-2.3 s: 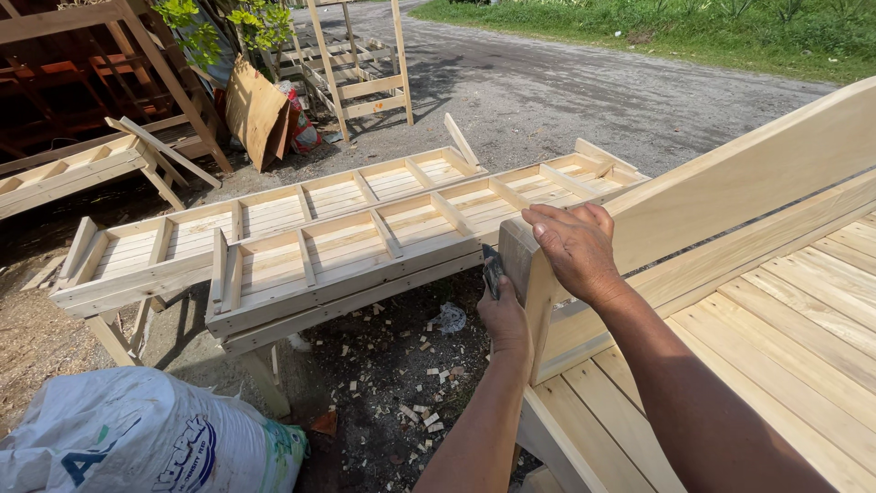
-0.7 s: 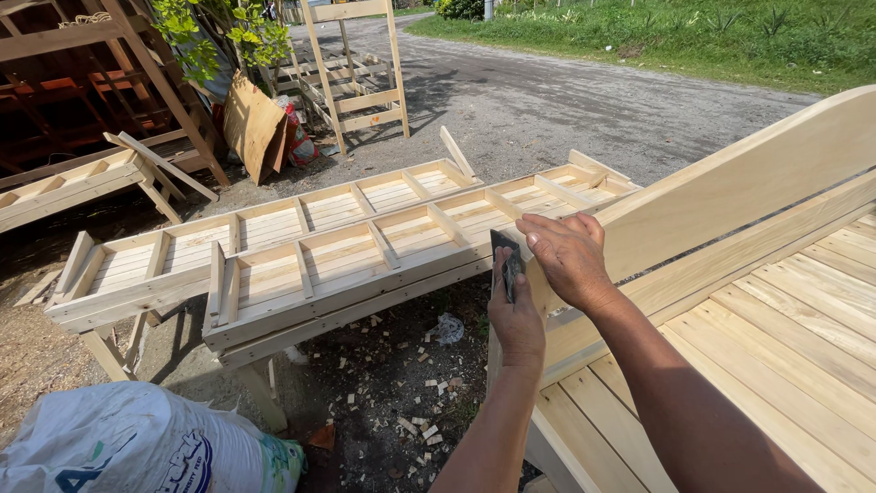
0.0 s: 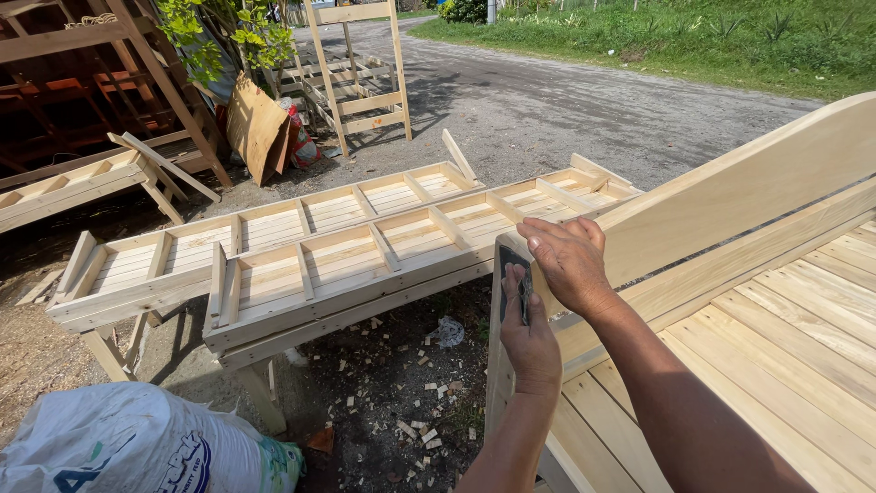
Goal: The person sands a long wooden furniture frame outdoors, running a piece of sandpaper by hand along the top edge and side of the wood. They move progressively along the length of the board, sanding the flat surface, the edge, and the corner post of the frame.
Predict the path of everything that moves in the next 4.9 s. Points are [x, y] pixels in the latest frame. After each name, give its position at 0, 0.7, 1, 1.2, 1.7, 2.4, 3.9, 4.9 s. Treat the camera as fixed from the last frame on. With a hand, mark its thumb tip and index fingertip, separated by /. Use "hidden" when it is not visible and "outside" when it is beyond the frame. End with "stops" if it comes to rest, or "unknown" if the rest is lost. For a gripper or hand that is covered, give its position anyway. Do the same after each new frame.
dark gray sandpaper: [515, 278] [490, 262] [491, 272] [501, 284] [511, 312] [485, 297] [502, 253] [500, 305]
left hand: [529, 285]/[509, 257] [507, 265]/[505, 253] [505, 273]/[502, 262] [516, 288]/[501, 265] [523, 307]/[510, 282] [495, 297]/[503, 293] [519, 253]/[504, 227] [511, 289]/[494, 267]

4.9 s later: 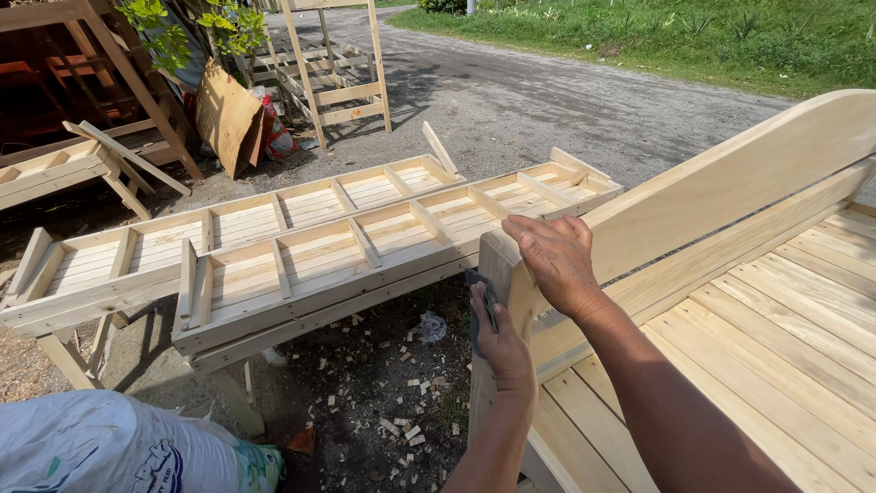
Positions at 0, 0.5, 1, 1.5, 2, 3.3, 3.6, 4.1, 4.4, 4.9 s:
dark gray sandpaper: [482, 304] [472, 318] [470, 321] [473, 309] [477, 283] [481, 329] [487, 282] [488, 288] [474, 274] [477, 257]
left hand: [493, 288]/[475, 265] [479, 311]/[480, 302] [476, 319]/[488, 322] [480, 309]/[492, 312] [486, 288]/[488, 276] [491, 325]/[479, 304] [498, 296]/[483, 272] [503, 303]/[487, 278] [487, 281]/[479, 259] [495, 266]/[480, 242]
right hand: [527, 233]/[507, 224] [522, 245]/[506, 231] [520, 257]/[515, 236] [524, 260]/[518, 240] [525, 261]/[520, 240] [517, 259]/[514, 235] [517, 255]/[515, 233] [517, 255]/[515, 234] [518, 255]/[514, 234] [529, 251]/[514, 231]

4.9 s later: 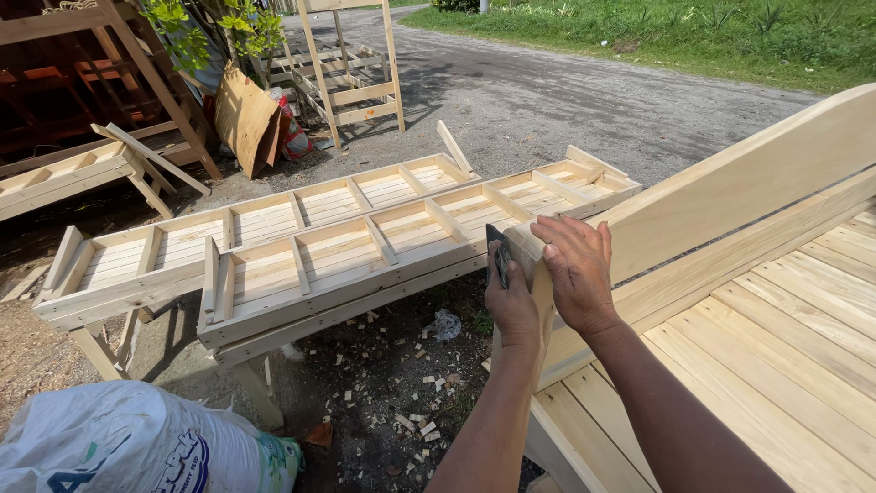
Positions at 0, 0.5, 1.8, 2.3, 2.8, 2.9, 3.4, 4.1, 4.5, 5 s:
dark gray sandpaper: [497, 253] [500, 262] [497, 253] [504, 253] [501, 250] [496, 241] [496, 240] [519, 273] [518, 309] [513, 295]
left hand: [516, 262]/[500, 238] [524, 267]/[521, 231] [537, 261]/[546, 235] [544, 259]/[553, 236] [545, 252]/[550, 229] [541, 237]/[542, 216] [540, 236]/[545, 212] [546, 296]/[535, 261] [540, 319]/[529, 284] [538, 315]/[529, 282]
right hand: [550, 247]/[534, 227] [549, 246]/[531, 228] [558, 283]/[572, 195] [577, 280]/[580, 190] [585, 270]/[562, 194] [584, 269]/[560, 194] [587, 266]/[551, 201] [570, 260]/[536, 222] [568, 265]/[534, 229] [561, 265]/[533, 233]

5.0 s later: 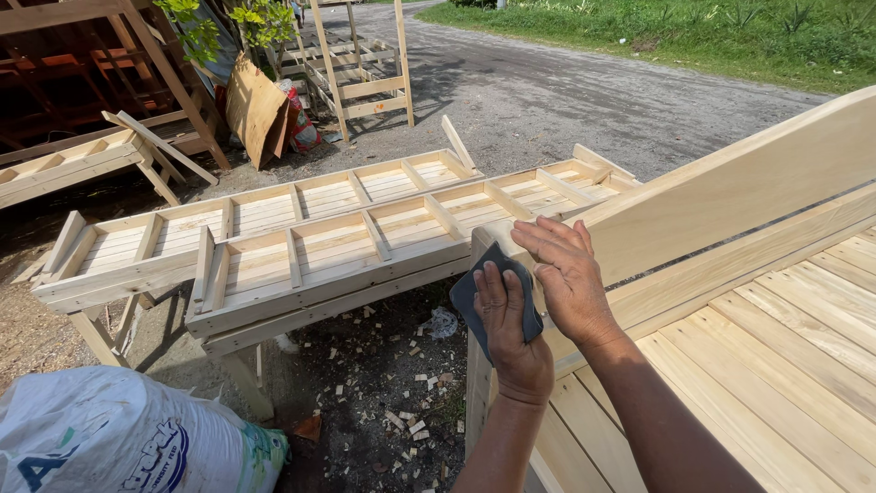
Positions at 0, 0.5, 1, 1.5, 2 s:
dark gray sandpaper: [494, 297] [491, 306] [491, 287] [491, 284] [476, 249]
left hand: [520, 319]/[511, 284] [518, 325]/[507, 292] [521, 313]/[507, 280] [524, 307]/[509, 271] [484, 259]/[479, 232]
right hand: [541, 268]/[514, 233] [532, 272]/[510, 235] [533, 270]/[512, 233] [539, 270]/[517, 235] [547, 281]/[542, 247]

